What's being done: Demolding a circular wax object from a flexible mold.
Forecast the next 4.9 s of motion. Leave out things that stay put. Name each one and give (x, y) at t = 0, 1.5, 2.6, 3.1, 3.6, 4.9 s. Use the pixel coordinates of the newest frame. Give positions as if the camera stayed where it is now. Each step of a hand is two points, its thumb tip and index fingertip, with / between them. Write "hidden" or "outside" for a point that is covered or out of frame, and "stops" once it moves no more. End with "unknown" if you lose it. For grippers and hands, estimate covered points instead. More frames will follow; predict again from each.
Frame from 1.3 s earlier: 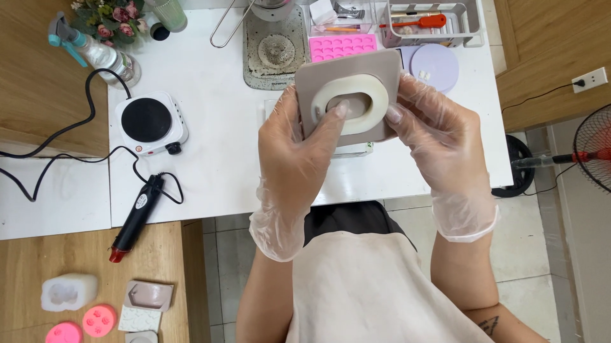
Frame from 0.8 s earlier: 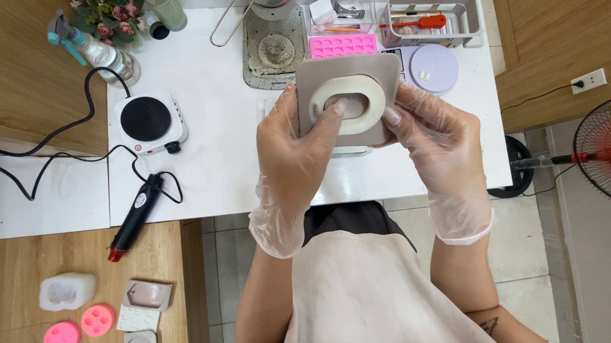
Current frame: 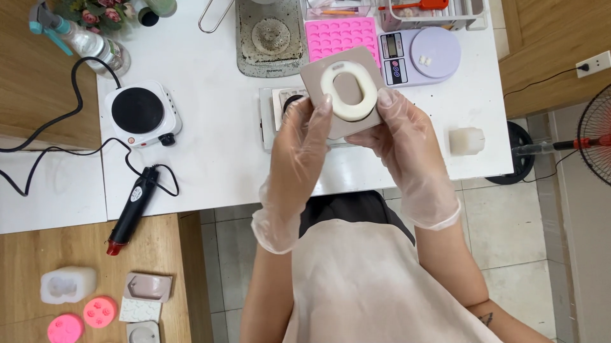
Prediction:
gray-beige square silicone mold: (344, 92) (350, 111) (350, 118) (357, 132) (361, 148) (362, 163)
white oval wax ring: (348, 91) (358, 107) (351, 122) (360, 135) (364, 152) (365, 168)
left hand: (324, 107)/(329, 95) (324, 106)/(343, 100) (313, 117)/(324, 109) (323, 113)/(328, 131) (336, 125)/(351, 126) (339, 122)/(357, 148)
right hand: (386, 95)/(363, 96) (395, 93)/(362, 128) (392, 107)/(368, 142) (402, 112)/(375, 133) (397, 101)/(373, 124) (379, 111)/(375, 142)

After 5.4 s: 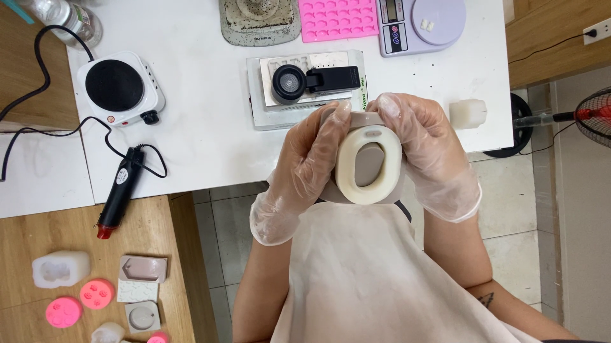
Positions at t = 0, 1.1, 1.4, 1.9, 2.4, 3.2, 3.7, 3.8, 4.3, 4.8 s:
gray-beige square silicone mold: (367, 158) (361, 114) (365, 127) (372, 154) (363, 109) (377, 109) (384, 105) (381, 105) (370, 125) (350, 130)
white oval wax ring: (368, 165) (366, 117) (369, 132) (378, 152) (366, 112) (378, 115) (382, 111) (383, 111) (369, 129) (350, 131)
left hand: (344, 111)/(355, 144) (337, 119)/(340, 101) (339, 150)/(340, 96) (351, 142)/(365, 137) (334, 98)/(344, 113) (342, 96)/(355, 111) (348, 86)/(338, 98) (355, 83)/(342, 99) (337, 113)/(336, 139) (312, 115)/(322, 141)
right hand: (384, 95)/(383, 135) (400, 74)/(384, 64) (397, 85)/(388, 66) (374, 96)/(370, 108) (376, 101)/(366, 97) (392, 93)/(389, 100) (390, 86)/(395, 95) (387, 86)/(397, 94) (371, 104)/(377, 109) (357, 109)/(360, 114)

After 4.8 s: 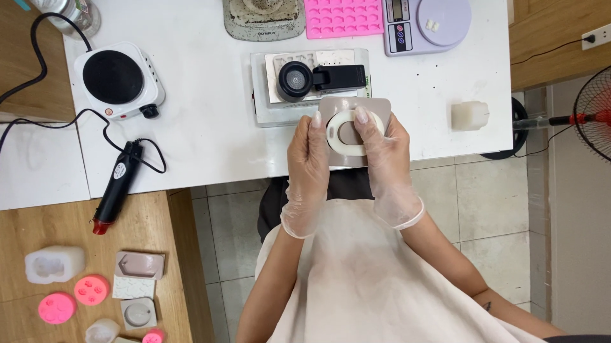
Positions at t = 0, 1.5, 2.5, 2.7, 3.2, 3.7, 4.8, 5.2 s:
gray-beige square silicone mold: (354, 131) (362, 130) (362, 130) (366, 131) (366, 132) (373, 122) (377, 127) (379, 130)
white oval wax ring: (354, 132) (363, 131) (369, 132) (372, 133) (370, 135) (374, 131) (380, 131) (387, 137)
left hand: (318, 115)/(327, 141) (331, 117)/(339, 124) (341, 118)/(353, 110) (342, 119)/(354, 112) (341, 119)/(354, 106) (339, 120)/(353, 119) (345, 119)/(358, 123) (352, 126)/(365, 111)
right hand: (361, 110)/(363, 115) (374, 109)/(372, 115) (383, 108)/(372, 120) (386, 109)/(375, 120) (388, 111)/(375, 121) (422, 98)/(385, 105) (422, 108)/(405, 89) (406, 127)/(414, 89)

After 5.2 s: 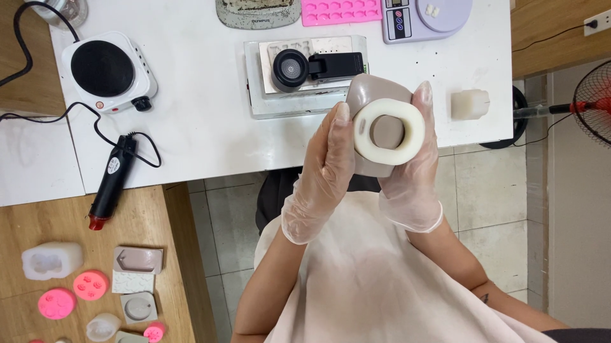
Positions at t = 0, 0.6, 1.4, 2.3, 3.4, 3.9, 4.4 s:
gray-beige square silicone mold: (380, 125) (366, 118) (344, 105) (349, 107) (352, 106) (351, 99) (349, 99)
white oval wax ring: (389, 131) (370, 121) (353, 114) (359, 114) (368, 114) (362, 108) (361, 108)
left hand: (352, 121)/(365, 105) (331, 112)/(342, 106) (324, 110)/(332, 123) (337, 109)/(342, 122) (360, 127)/(330, 134) (336, 122)/(345, 121) (330, 114)/(341, 148)
right hand: (408, 121)/(417, 81) (428, 93)/(399, 67) (330, 145)/(364, 83) (372, 81)/(363, 103) (395, 69)/(374, 102) (397, 66)/(369, 96) (392, 67)/(363, 95)

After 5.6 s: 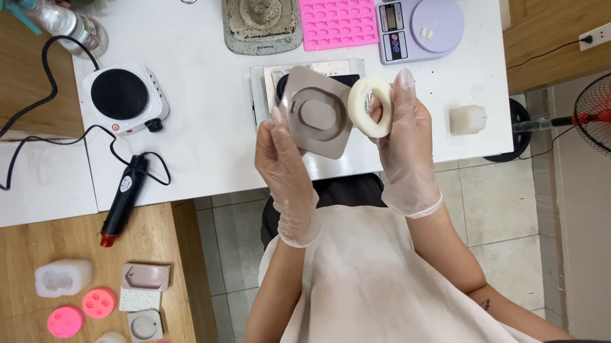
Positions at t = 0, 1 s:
gray-beige square silicone mold: (318, 112) (308, 137)
white oval wax ring: (370, 107) (375, 90)
left hand: (276, 121)/(292, 143) (271, 132)/(278, 143)
right hand: (412, 76)/(379, 102) (397, 93)/(378, 88)

